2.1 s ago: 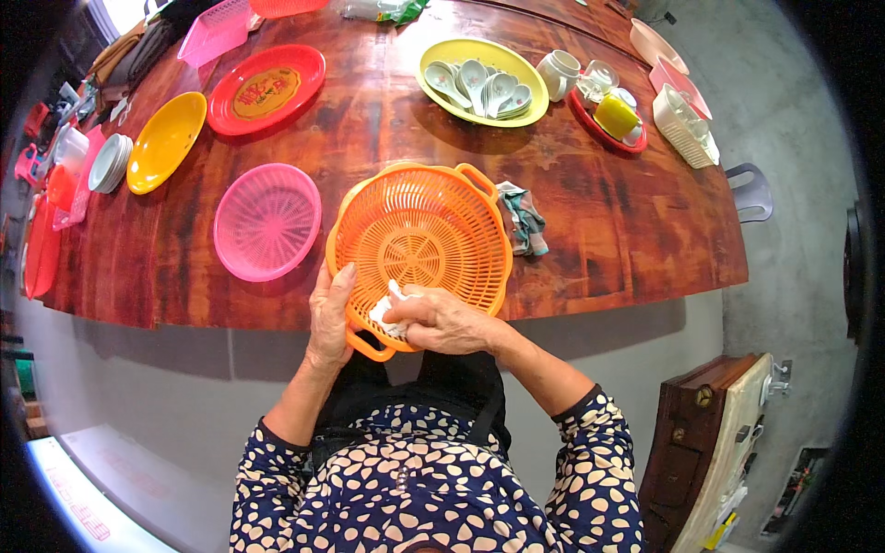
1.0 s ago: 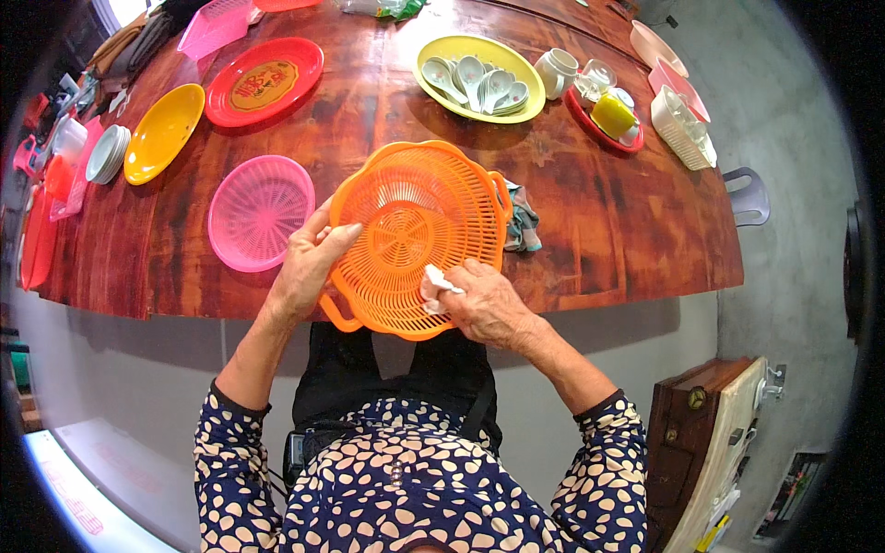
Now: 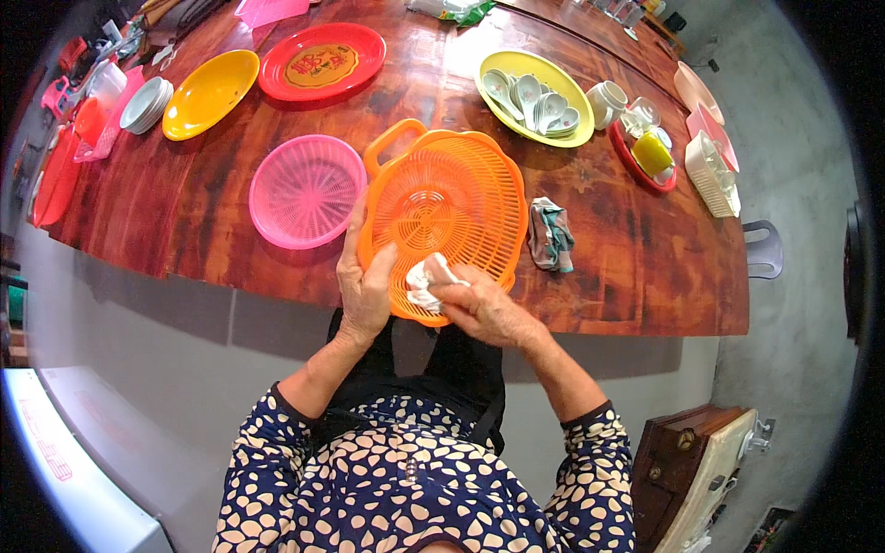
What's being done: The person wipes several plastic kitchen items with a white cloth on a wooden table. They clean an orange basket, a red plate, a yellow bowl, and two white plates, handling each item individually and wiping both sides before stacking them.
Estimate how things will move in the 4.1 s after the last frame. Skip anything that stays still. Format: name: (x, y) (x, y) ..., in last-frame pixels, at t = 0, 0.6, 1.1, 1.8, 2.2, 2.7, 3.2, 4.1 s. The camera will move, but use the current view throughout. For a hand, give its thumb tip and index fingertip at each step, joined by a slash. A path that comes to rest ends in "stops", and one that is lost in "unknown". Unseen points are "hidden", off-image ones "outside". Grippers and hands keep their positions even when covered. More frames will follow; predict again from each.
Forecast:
orange plastic basket with handles: (440, 223) (453, 227) (453, 243) (457, 243) (447, 229) (510, 208) (475, 226) (469, 219)
white cloth: (429, 281) (423, 286) (484, 185) (543, 248) (532, 235) (598, 189) (518, 139) (469, 213)
left hand: (388, 248)/(369, 194) (396, 246)/(383, 192) (393, 248)/(391, 198) (402, 230)/(347, 186) (459, 319)/(464, 298) (481, 255)/(484, 244) (438, 254)/(437, 227) (418, 260)/(413, 235)
right hand: (446, 309)/(435, 295) (426, 312)/(418, 298) (494, 211)/(492, 196) (554, 248)/(547, 237) (535, 233)/(528, 217) (579, 216)/(599, 180) (525, 167)/(528, 129) (440, 246)/(435, 211)

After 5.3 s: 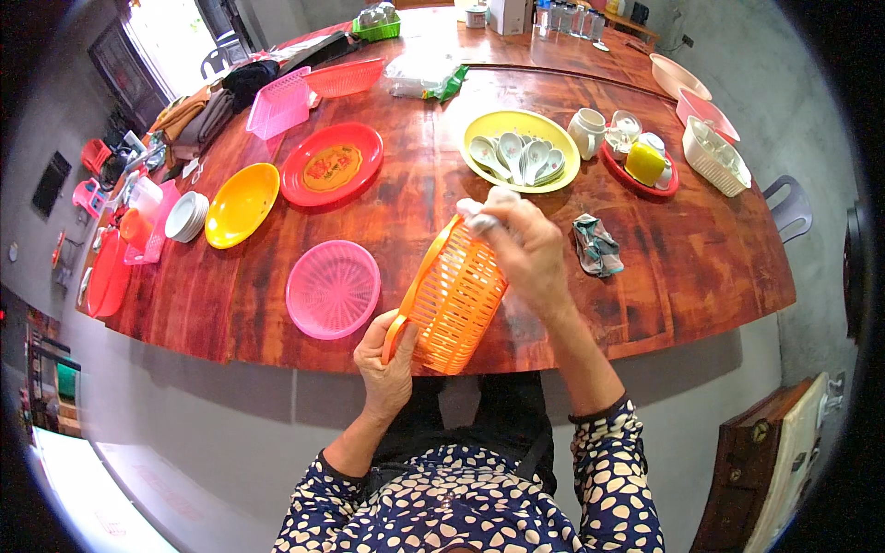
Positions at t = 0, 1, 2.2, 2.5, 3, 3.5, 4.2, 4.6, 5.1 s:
orange plastic basket with handles: (452, 296) (435, 311) (446, 320) (450, 293) (438, 306) (438, 305) (430, 303) (427, 309) (442, 305)
white cloth: (484, 212) (441, 321) (470, 228) (443, 311) (484, 234) (429, 292) (423, 338) (487, 254) (443, 319)
left hand: (411, 326)/(408, 312) (412, 349)/(415, 317) (418, 371)/(417, 358) (416, 367)/(416, 352) (396, 348)/(404, 338) (372, 321)/(386, 302) (372, 324)/(381, 308) (372, 319)/(378, 303) (409, 330)/(403, 307)
right hand: (482, 235)/(476, 218) (439, 361)/(425, 334) (475, 245)/(467, 229) (433, 347)/(412, 324) (484, 245)/(484, 231) (428, 321)/(418, 290) (427, 367)/(414, 349) (485, 276)/(484, 256) (449, 361)/(436, 335)

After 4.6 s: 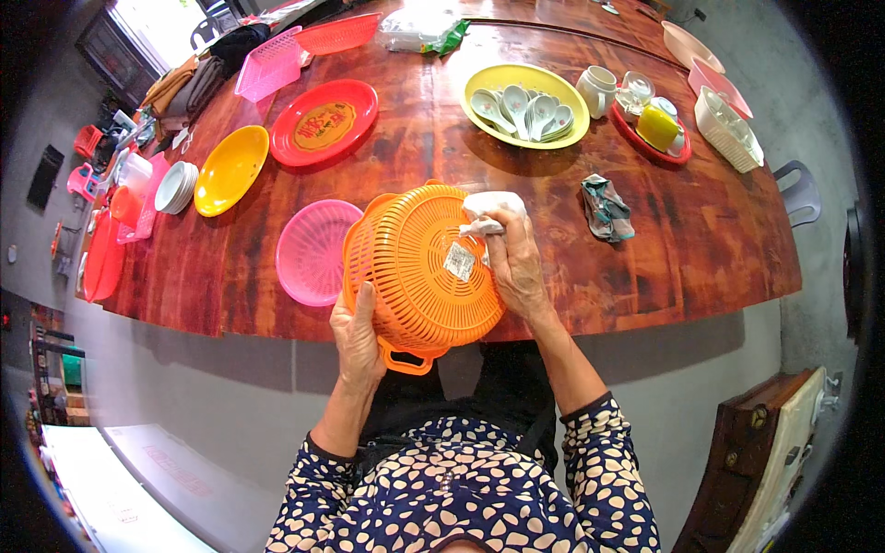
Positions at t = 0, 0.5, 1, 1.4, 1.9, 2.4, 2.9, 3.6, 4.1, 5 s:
orange plastic basket with handles: (426, 272) (441, 269) (460, 279) (461, 291) (457, 313) (468, 324) (474, 324) (466, 320) (469, 331) (406, 324)
white cloth: (491, 213) (442, 285) (474, 217) (444, 320) (491, 223) (492, 223) (521, 221) (502, 254) (511, 226) (429, 252)
left hand: (365, 284)/(373, 267) (406, 297)/(399, 271) (443, 330)/(433, 297) (395, 299)/(435, 305) (431, 319)/(435, 319) (431, 333)/(433, 329) (421, 352)/(433, 334) (466, 336)/(456, 314) (461, 355)/(447, 332) (357, 355)/(353, 309)
right hand: (489, 237)/(488, 216) (448, 331)/(435, 304) (484, 258)/(472, 232) (440, 365)/(420, 337) (486, 260)/(477, 233) (494, 253)/(487, 232) (509, 242)/(513, 222) (504, 278)/(505, 250) (503, 262)/(495, 228) (448, 288)/(430, 260)

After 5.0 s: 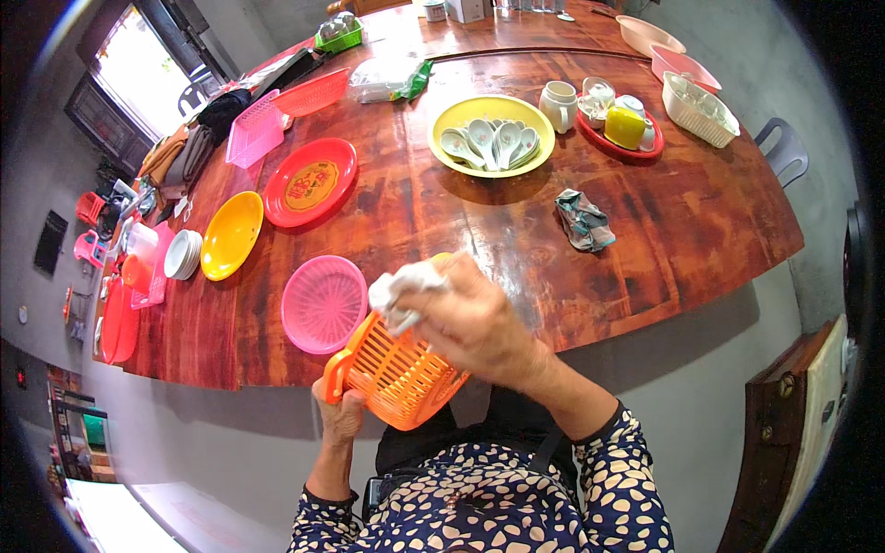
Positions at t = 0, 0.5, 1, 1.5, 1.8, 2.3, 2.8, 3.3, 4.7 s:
orange plastic basket with handles: (401, 359) (389, 330) (402, 327) (416, 333) (430, 302) (430, 270) (429, 269) (406, 258) (372, 234)
white cloth: (402, 292) (481, 306) (492, 296) (447, 261) (436, 341) (524, 345) (524, 323) (493, 306) (460, 294)
small round pink basket: (325, 304) (325, 304) (325, 304) (325, 304) (325, 304) (325, 304) (325, 304) (269, 307) (382, 236)
left hand: (358, 391)/(354, 351) (315, 353)/(329, 329) (329, 343)/(337, 316) (359, 351)/(357, 326) (394, 329)/(400, 320) (480, 321)/(466, 310) (469, 337)/(470, 299) (317, 349)/(313, 336) (306, 220)/(311, 233)
right hand: (425, 321)/(403, 298) (472, 292)/(468, 293) (487, 300)/(475, 292) (461, 287)/(444, 263) (442, 365)/(431, 349) (528, 345)/(519, 323) (522, 300)/(519, 292) (487, 282)/(484, 277) (450, 263)/(453, 261)

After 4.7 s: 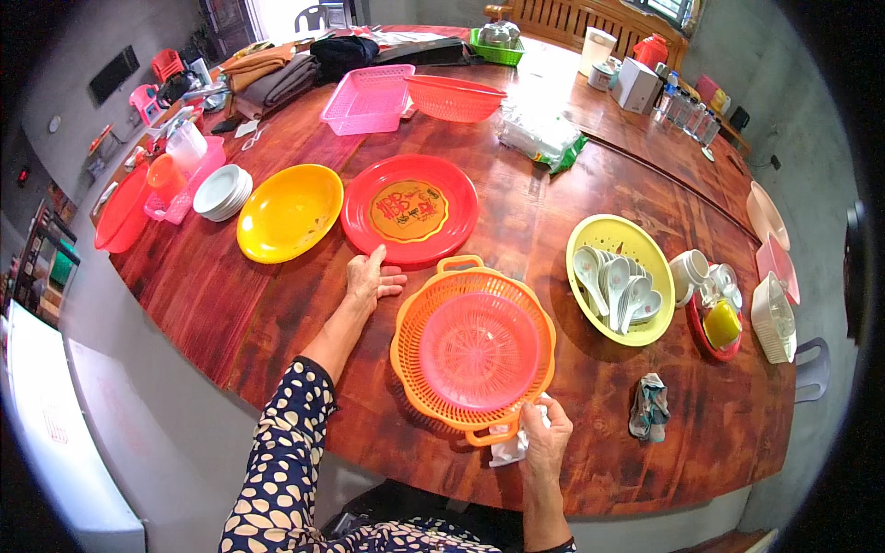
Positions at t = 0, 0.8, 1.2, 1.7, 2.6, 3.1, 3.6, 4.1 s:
orange plastic basket with handles: (473, 348) (492, 334) (489, 289) (479, 283) stops
white cloth: (517, 437) (514, 430) (509, 375) (501, 389) (336, 368) (384, 414) (366, 347) (340, 372)
small round pink basket: (480, 351) (495, 339) (493, 293) (483, 286) stops
red plate with gold center: (409, 209) (385, 252) (331, 323) (353, 380) (381, 396) stops
left hand: (383, 245)/(379, 257) (344, 291)/(338, 281) (273, 357)/(272, 344) (291, 401)/(288, 386) (310, 400)/(314, 393) (312, 404)/(318, 398) (310, 402)/(315, 394) (299, 397)/(314, 392)
right hand: (525, 403)/(526, 399) (535, 389)/(532, 385) (528, 335)/(526, 335) (513, 371)/(521, 361) (342, 392)/(333, 370) (397, 445)/(378, 413) (343, 369)/(341, 339) (323, 396)/(311, 369)

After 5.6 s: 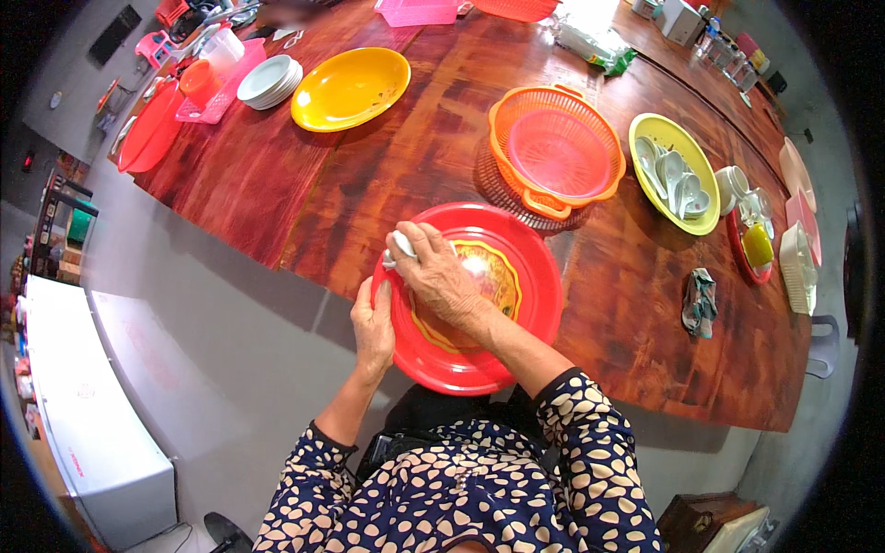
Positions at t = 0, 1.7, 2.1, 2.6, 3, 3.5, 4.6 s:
white cloth: (401, 247) (513, 272) (549, 326) (579, 351) (659, 334) (614, 396) (610, 331)
red plate with gold center: (466, 297) (539, 325) (523, 289) (513, 263) (566, 268) (623, 293) (630, 310)
left hand: (380, 280)/(392, 274) (441, 311)/(450, 300) (418, 293)/(423, 278) (392, 277)/(398, 258) (449, 281)/(438, 253) (631, 401)/(632, 327) (532, 354)/(544, 339)
right hand: (408, 273)/(396, 240) (520, 299)/(525, 258) (554, 344)/(567, 310) (566, 371)/(572, 344) (622, 332)/(649, 305) (548, 402)/(587, 384) (577, 346)/(623, 316)

